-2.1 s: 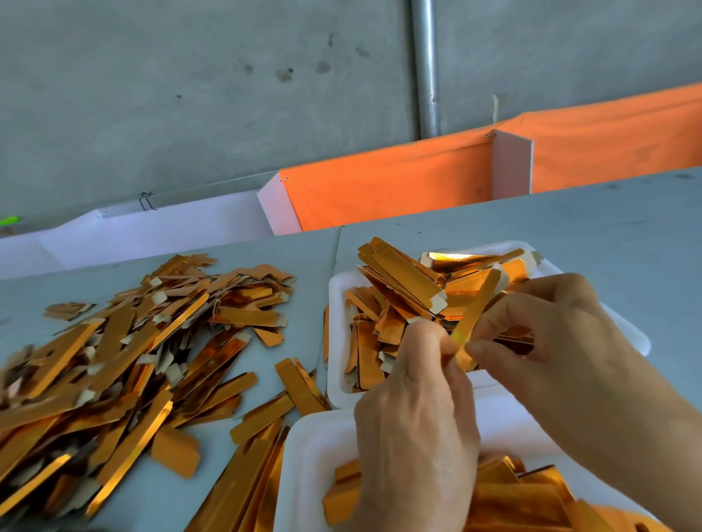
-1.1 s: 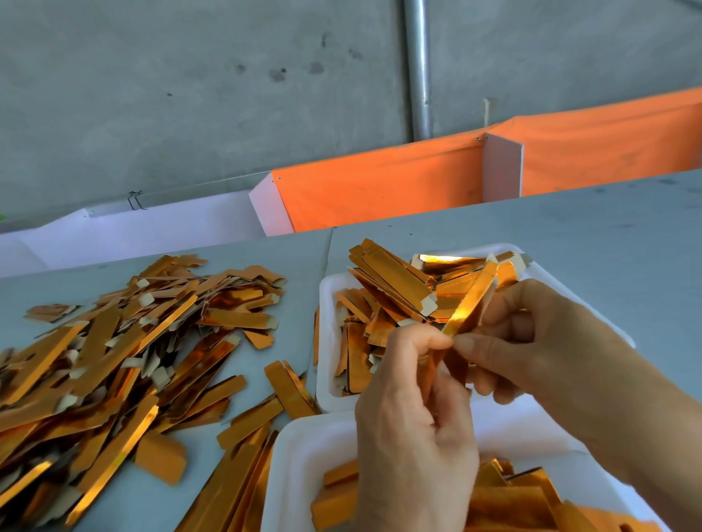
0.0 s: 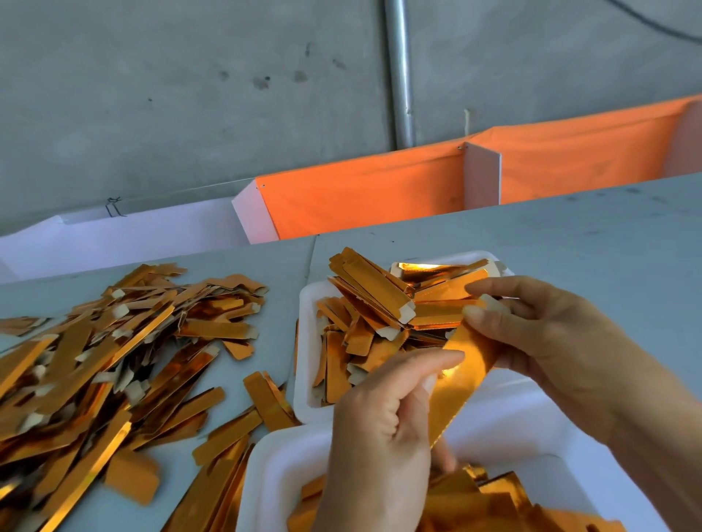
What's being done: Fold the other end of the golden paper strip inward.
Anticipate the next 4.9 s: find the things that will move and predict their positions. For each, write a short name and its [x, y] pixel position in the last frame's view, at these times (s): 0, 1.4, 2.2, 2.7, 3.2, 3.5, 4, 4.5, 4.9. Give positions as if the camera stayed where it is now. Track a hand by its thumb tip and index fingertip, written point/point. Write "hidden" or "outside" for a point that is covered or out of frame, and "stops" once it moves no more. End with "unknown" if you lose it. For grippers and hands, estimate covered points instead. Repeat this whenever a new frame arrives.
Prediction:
golden paper strip: [461, 371] [419, 364] [422, 375] [422, 381] [426, 386] [430, 385] [430, 383] [442, 382] [432, 380]
left hand: [432, 368]/[478, 355] [469, 388]/[446, 331] [464, 399]/[455, 341] [469, 401]/[456, 347] [474, 408]/[463, 342] [478, 412]/[467, 356] [476, 411]/[464, 355] [486, 409]/[463, 345] [484, 398]/[453, 348]
right hand: [474, 317]/[458, 289] [491, 362]/[449, 327] [472, 349]/[463, 336] [484, 352]/[443, 344] [475, 384]/[459, 366] [469, 376]/[465, 368] [460, 363]/[462, 357] [482, 373]/[469, 358] [461, 366]/[466, 357]

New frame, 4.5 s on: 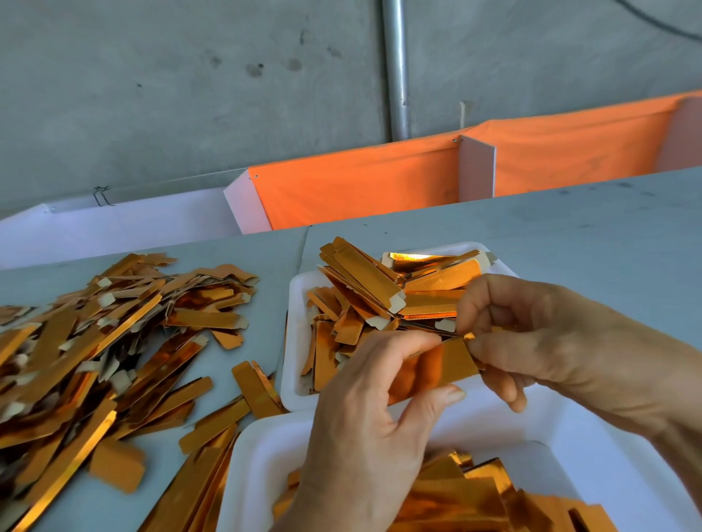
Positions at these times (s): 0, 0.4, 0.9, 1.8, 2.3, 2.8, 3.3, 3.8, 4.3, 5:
golden paper strip: [428, 369] [418, 366] [427, 371] [420, 373] [417, 373] [409, 371] [413, 372] [419, 376] [414, 378] [421, 384]
left hand: [471, 395]/[450, 331] [469, 384]/[439, 334] [477, 401]/[446, 339] [475, 400]/[450, 340] [460, 394]/[438, 338] [450, 391]/[429, 342] [459, 394]/[436, 346] [469, 401]/[456, 338] [465, 400]/[452, 345] [478, 413]/[461, 346]
right hand: [468, 360]/[455, 345] [447, 352]/[452, 343] [480, 364]/[461, 343] [449, 344]/[460, 344] [445, 365]/[445, 360] [433, 350]/[417, 348] [456, 339]/[424, 324] [445, 359]/[448, 344] [462, 338]/[448, 357] [491, 380]/[456, 357]

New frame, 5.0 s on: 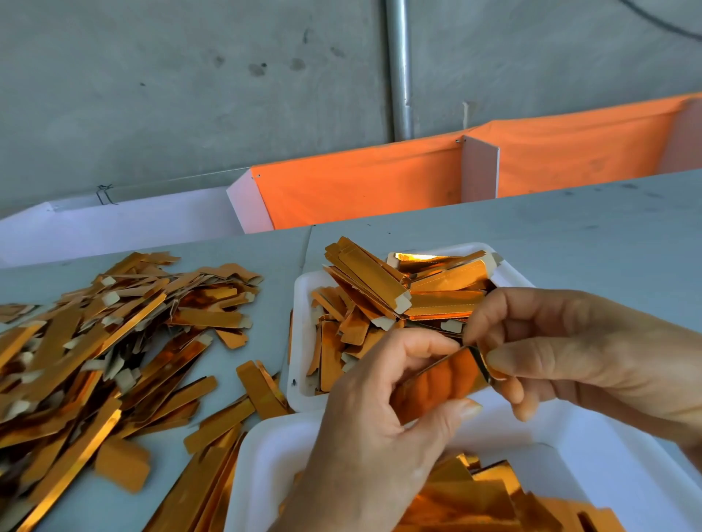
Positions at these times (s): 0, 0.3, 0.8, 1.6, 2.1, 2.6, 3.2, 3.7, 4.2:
golden paper strip: [433, 386] [434, 384] [430, 382] [436, 384] [441, 383] [432, 379] [425, 374] [422, 347] [419, 322]
left hand: [491, 416]/[473, 348] [490, 416]/[468, 348] [482, 398]/[463, 355] [481, 393]/[471, 361] [484, 393]/[477, 362] [482, 390]/[474, 352] [475, 382]/[466, 337] unknown
right hand: [505, 382]/[468, 359] [491, 376]/[478, 363] [481, 367]/[463, 354] [484, 372]/[473, 358] [496, 359]/[484, 359] [489, 353]/[471, 345] [480, 356]/[458, 345] unknown

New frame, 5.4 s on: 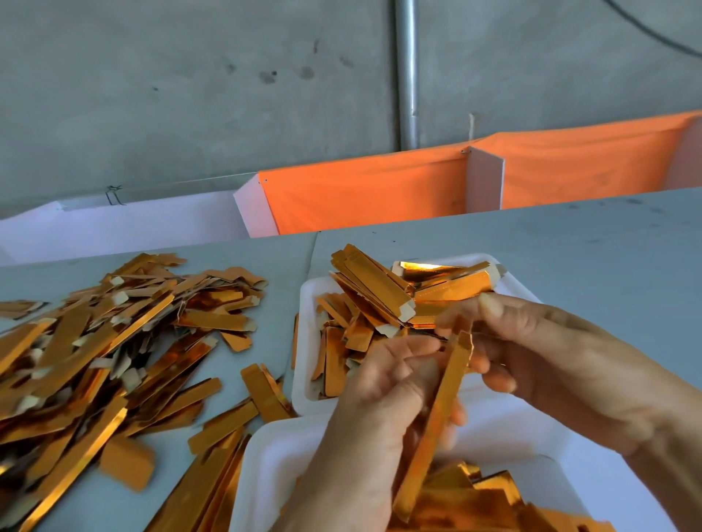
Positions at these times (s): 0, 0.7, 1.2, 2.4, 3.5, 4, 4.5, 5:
golden paper strip: [437, 417] [437, 370] [435, 366] [428, 366] [444, 375] [440, 376] [456, 375] [448, 377]
left hand: [454, 370]/[451, 346] [488, 400]/[447, 300] [475, 386]/[471, 313] [459, 370]/[452, 339] [468, 388]/[466, 357] [473, 390]/[469, 358] [459, 385]/[468, 357] [468, 385]/[478, 356]
right hand: [479, 307]/[433, 333] [485, 350]/[490, 359] [481, 344]/[462, 332] [509, 361]/[468, 335] [481, 363]/[478, 352] [490, 360]/[481, 354] [488, 353]/[479, 353] [497, 349]/[465, 351]

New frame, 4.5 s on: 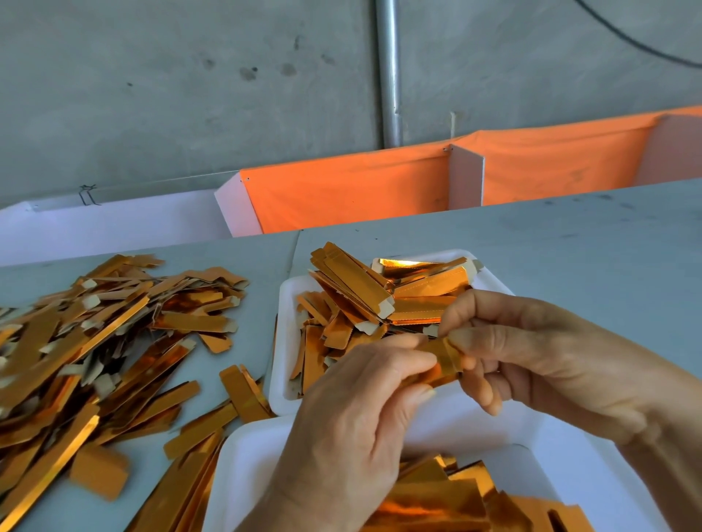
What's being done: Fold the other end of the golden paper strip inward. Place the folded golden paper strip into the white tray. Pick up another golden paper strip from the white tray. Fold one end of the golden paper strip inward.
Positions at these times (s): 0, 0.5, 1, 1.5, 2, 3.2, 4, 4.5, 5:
golden paper strip: [430, 370] [421, 371] [426, 395] [422, 438] stops
golden paper strip: hidden hidden hidden hidden [348, 275] [381, 278] [448, 280] [418, 309] [446, 284]
golden paper strip with grey back: hidden hidden hidden hidden hidden hidden [399, 297] [378, 316] [320, 326]
left hand: [428, 379]/[437, 351] [435, 378]/[445, 350] [459, 407]/[455, 367] [361, 348]/[376, 345] [360, 360]/[377, 342] [366, 363]/[382, 352] [372, 355]/[377, 323] [392, 341]/[399, 332] [298, 339]/[315, 327]
right hand: [455, 347]/[447, 347] [461, 342]/[434, 345] [462, 363]/[451, 371] [399, 319]/[390, 321] [365, 335]/[354, 324] [411, 300]/[410, 294] [499, 288]/[482, 280] [448, 294]/[427, 287] [502, 296]/[490, 287]

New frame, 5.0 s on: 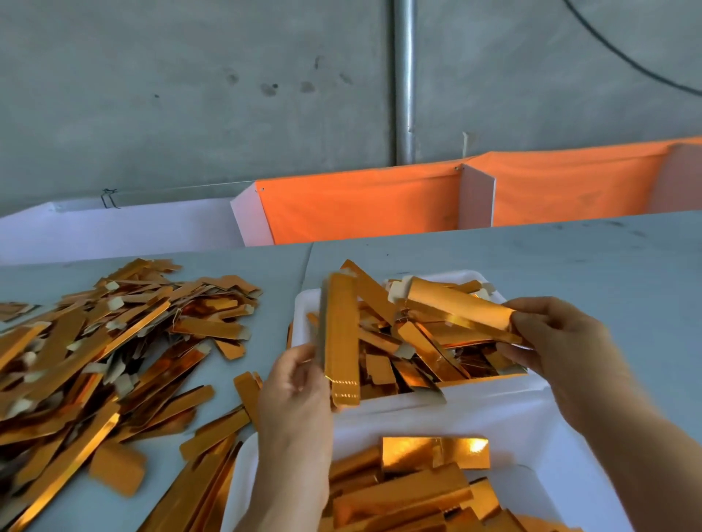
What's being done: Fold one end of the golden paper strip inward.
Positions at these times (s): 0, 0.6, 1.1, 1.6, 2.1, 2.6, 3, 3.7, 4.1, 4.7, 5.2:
golden paper strip: [457, 305] [391, 357] [410, 356] [409, 360] [415, 359] [424, 361] [427, 367] [426, 373] [427, 395] [438, 412] [430, 389]
golden paper strip with grey back: [340, 340] [327, 349] stops
left hand: [316, 350]/[332, 341] [388, 359]/[364, 304] [406, 360]/[406, 331] [440, 389]/[418, 331] [426, 392]/[414, 328] [429, 409]/[417, 341] [436, 420]/[424, 350] [447, 384]/[444, 340] [430, 386]/[433, 366] [439, 394]/[435, 412] [463, 405]/[441, 341]
right hand: [511, 319]/[500, 311] [441, 368]/[428, 378] [423, 387]/[411, 379] [448, 333]/[428, 340] [431, 339]/[434, 333] [429, 354]/[433, 348] [438, 362]/[432, 366] [436, 361]/[427, 369] [428, 363]/[430, 352] [432, 365]/[436, 376] [422, 353]/[426, 360]

